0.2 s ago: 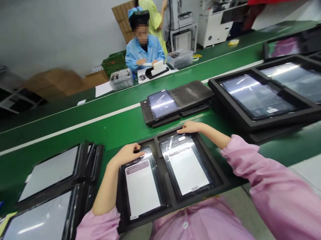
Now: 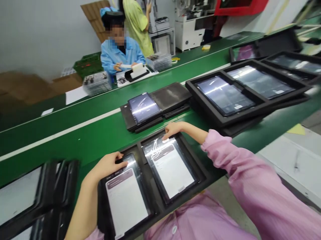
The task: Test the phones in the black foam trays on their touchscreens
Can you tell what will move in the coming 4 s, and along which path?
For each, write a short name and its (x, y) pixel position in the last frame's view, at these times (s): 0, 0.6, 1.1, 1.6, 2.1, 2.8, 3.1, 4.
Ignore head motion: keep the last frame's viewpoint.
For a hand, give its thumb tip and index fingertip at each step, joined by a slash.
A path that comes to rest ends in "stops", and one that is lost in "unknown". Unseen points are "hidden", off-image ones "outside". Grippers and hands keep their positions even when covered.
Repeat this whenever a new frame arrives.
left hand: (129, 161)/(121, 162) (123, 162)/(124, 161) (144, 169)/(138, 156) (142, 164)/(138, 154) (133, 179)/(127, 160) (134, 186)/(125, 163) (128, 186)/(122, 165) (147, 176)/(142, 162)
right hand: (161, 142)/(170, 137) (170, 142)/(167, 135) (188, 150)/(181, 148) (190, 150)/(182, 145) (188, 153)/(183, 147) (182, 172)/(177, 163) (182, 172)/(177, 162) (184, 145)/(178, 142)

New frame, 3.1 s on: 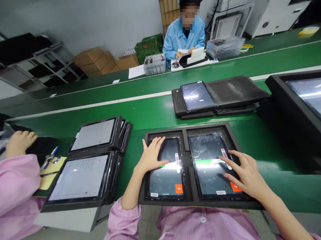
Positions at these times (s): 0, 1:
left hand: (165, 157)/(163, 138) (183, 158)/(180, 144)
right hand: (225, 171)/(220, 159) (232, 146)/(224, 140)

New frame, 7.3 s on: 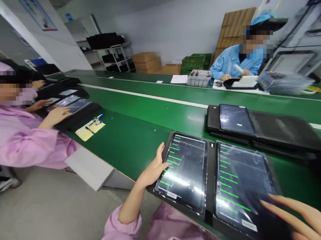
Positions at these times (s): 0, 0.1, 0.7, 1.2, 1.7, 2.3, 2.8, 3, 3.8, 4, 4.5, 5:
flat black foam tray with two tablets: (211, 180) (210, 178) (207, 175) (210, 176) (210, 176) (210, 176) (210, 176) (210, 176) (210, 176) (210, 176) (205, 173) (212, 173)
left hand: (167, 162)/(163, 143) (168, 160)/(163, 142) (163, 154)/(164, 142) (160, 161)/(169, 156) (167, 151)/(173, 145) (213, 154)/(219, 144) (208, 142)/(209, 140) (208, 146)/(211, 143) (201, 136)/(195, 140) (195, 127)/(199, 130) (216, 133)/(207, 140) (226, 141)/(218, 143)

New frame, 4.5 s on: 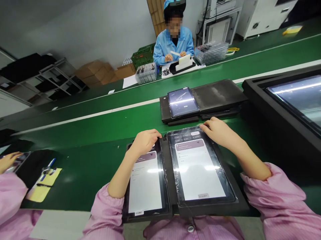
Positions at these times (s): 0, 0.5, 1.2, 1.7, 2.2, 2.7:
left hand: (158, 135)/(162, 140) (165, 140)/(171, 138) (153, 140)/(155, 134) (137, 147)/(144, 143) (138, 169)/(144, 151) (142, 198)/(150, 169)
right hand: (201, 124)/(205, 132) (201, 121)/(208, 129) (201, 124)/(196, 133) (229, 146)/(211, 143) (227, 149)/(217, 137) (224, 171)/(210, 162)

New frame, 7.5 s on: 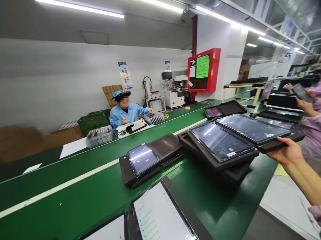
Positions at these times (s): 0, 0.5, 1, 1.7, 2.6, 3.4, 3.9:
flat black foam tray with two tablets: (131, 227) (131, 227) outside outside outside outside outside

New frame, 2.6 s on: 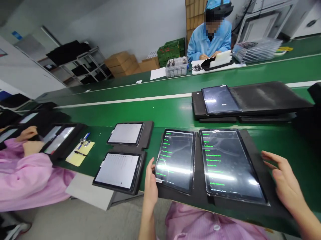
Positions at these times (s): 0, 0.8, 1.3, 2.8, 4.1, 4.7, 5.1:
left hand: (150, 173)/(153, 160) (161, 168)/(162, 149) (203, 156)/(204, 131) (191, 127)/(191, 130) (183, 128)/(188, 120) (196, 152)/(196, 145) (194, 142)/(196, 143)
right hand: (275, 169)/(265, 152) (237, 175)/(227, 159) (237, 130)/(226, 127) (238, 130)/(229, 128) (249, 139)/(232, 140) (243, 153)/(243, 150) (244, 152)/(243, 148)

